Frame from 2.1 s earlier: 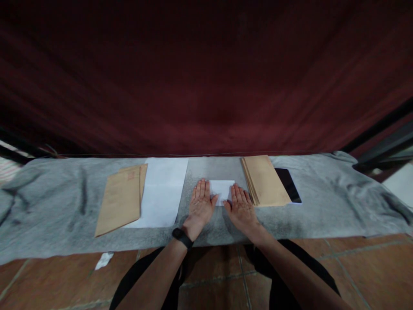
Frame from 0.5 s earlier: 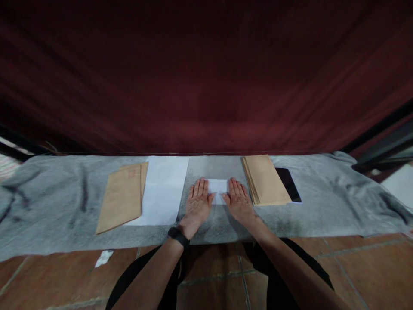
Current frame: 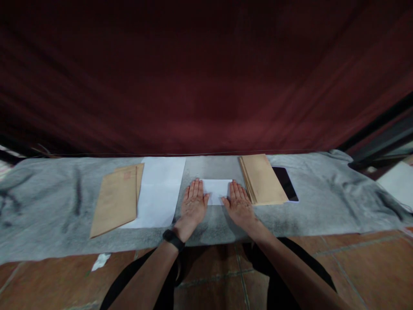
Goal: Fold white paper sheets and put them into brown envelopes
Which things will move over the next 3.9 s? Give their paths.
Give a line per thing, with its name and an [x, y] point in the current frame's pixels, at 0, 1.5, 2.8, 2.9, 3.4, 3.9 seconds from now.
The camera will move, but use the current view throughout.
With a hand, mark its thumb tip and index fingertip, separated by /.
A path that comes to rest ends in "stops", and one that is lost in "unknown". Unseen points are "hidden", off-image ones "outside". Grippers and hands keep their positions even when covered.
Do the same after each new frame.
left hand: [207, 195]/[200, 183] [201, 202]/[208, 190] [210, 201]/[206, 187] [210, 200]/[206, 187] [207, 199]/[209, 186] [204, 197]/[204, 184]
right hand: [224, 198]/[231, 184] [228, 195]/[235, 185] [231, 195]/[233, 189] [231, 194]/[235, 186] [213, 198]/[211, 187] [216, 195]/[221, 182]

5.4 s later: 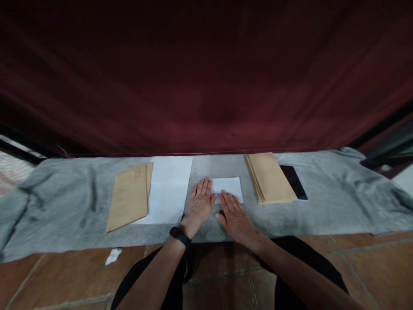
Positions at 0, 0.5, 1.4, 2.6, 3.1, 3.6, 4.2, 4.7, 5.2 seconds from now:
left hand: [215, 195]/[211, 182] [232, 215]/[228, 194] [224, 219]/[214, 195] [223, 207]/[222, 191] [218, 197]/[217, 183] [213, 194]/[209, 181] [215, 203]/[217, 190] [214, 196]/[219, 190] [209, 190]/[205, 184]
right hand: [218, 214]/[220, 196] [224, 216]/[220, 199] [231, 213]/[235, 196] [225, 203]/[224, 189] [225, 195]/[228, 182] [230, 193]/[238, 179] [232, 192]/[237, 179] [232, 188]/[236, 179] [240, 190]/[236, 192]

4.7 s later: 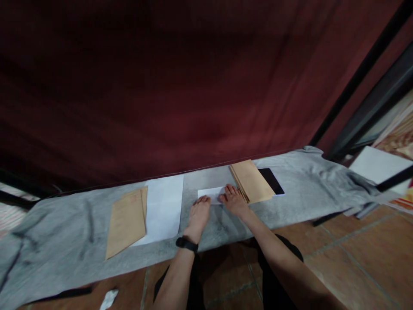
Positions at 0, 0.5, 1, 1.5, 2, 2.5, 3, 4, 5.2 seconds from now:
folded white paper sheet: [212, 197] [210, 205] [212, 207] [213, 206] [214, 206] [212, 209] [211, 209] [216, 208] [219, 213]
left hand: [205, 206]/[210, 200] [200, 201]/[196, 197] unknown
right hand: [221, 197]/[224, 188] [227, 196]/[224, 199] [229, 203]/[227, 195] [215, 213]/[215, 200] [222, 215]/[222, 201] [223, 220]/[221, 204] [227, 216]/[220, 204] [226, 211]/[223, 201] [220, 223]/[215, 212]

